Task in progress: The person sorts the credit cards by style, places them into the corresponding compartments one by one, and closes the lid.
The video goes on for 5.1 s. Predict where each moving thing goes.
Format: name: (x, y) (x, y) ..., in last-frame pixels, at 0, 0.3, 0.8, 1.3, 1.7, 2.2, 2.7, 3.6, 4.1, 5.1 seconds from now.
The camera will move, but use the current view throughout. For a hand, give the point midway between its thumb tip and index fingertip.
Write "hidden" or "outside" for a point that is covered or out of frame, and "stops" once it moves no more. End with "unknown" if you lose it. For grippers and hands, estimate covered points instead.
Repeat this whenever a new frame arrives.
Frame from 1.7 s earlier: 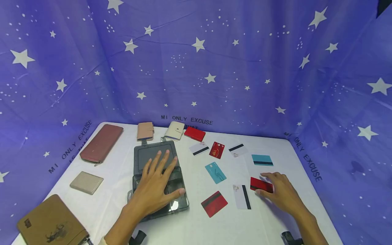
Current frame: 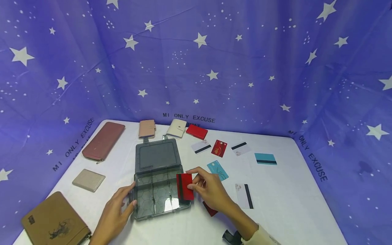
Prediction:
red card with black stripe: (185, 186) (178, 193) (178, 196) (179, 195) (179, 195) (179, 195) hidden hidden hidden hidden
red card with black stripe: (211, 208) (211, 208) (211, 208) (211, 203) (213, 205) (209, 223) (177, 201) stops
white card with black stripe: (201, 147) (201, 147) (201, 147) (201, 147) (201, 147) (201, 147) (201, 147) (201, 147) (201, 147) (200, 156)
right hand: (196, 181) (187, 185) (186, 190) (213, 206) (221, 209) (213, 214) (187, 190) (185, 188) (199, 159) (204, 154)

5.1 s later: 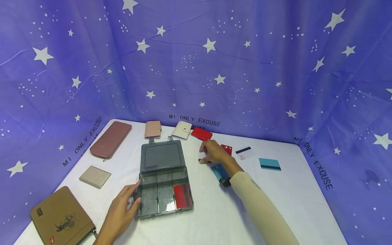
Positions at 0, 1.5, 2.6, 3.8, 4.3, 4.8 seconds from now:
white card with black stripe: (205, 158) (166, 199) stops
red VIP card: (227, 150) (227, 150) (226, 151) (210, 157) (186, 183) (182, 196)
right hand: (209, 157) (174, 189) (229, 151) (220, 150) (195, 177) (191, 189)

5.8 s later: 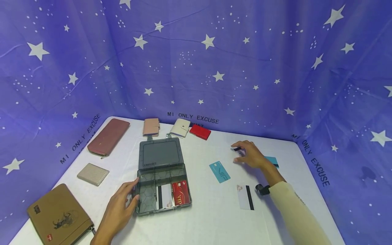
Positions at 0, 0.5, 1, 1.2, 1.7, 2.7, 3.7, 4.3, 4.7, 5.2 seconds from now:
white card with black stripe: (240, 151) (243, 153) (221, 160) (207, 162) (170, 182) (164, 198) stops
teal VIP card: (220, 171) (220, 171) (220, 171) (220, 171) (220, 171) (220, 171) (217, 172) (184, 173) (156, 186) (147, 200)
right hand: (241, 153) (248, 153) (226, 151) (214, 154) (183, 173) (183, 180) (225, 170) (195, 166) (167, 178) (156, 190)

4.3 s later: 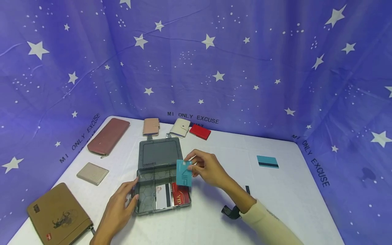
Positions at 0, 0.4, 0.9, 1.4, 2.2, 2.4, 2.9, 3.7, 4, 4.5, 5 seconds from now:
teal VIP card: (184, 173) (155, 186) (146, 200) stops
white card with black stripe: (247, 191) (247, 191) (247, 191) (247, 191) (244, 196) (244, 196) (220, 196) (163, 190) (164, 196) stops
right hand: (195, 166) (166, 178) (155, 189) (165, 193) (248, 193) (253, 196) (230, 188) (173, 183) (173, 188) (207, 166) (259, 157)

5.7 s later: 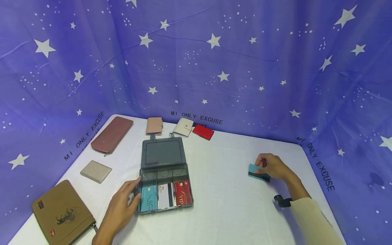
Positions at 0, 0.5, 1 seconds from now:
teal card with black stripe: (259, 173) (206, 185) (158, 190)
right hand: (264, 168) (212, 176) (169, 182)

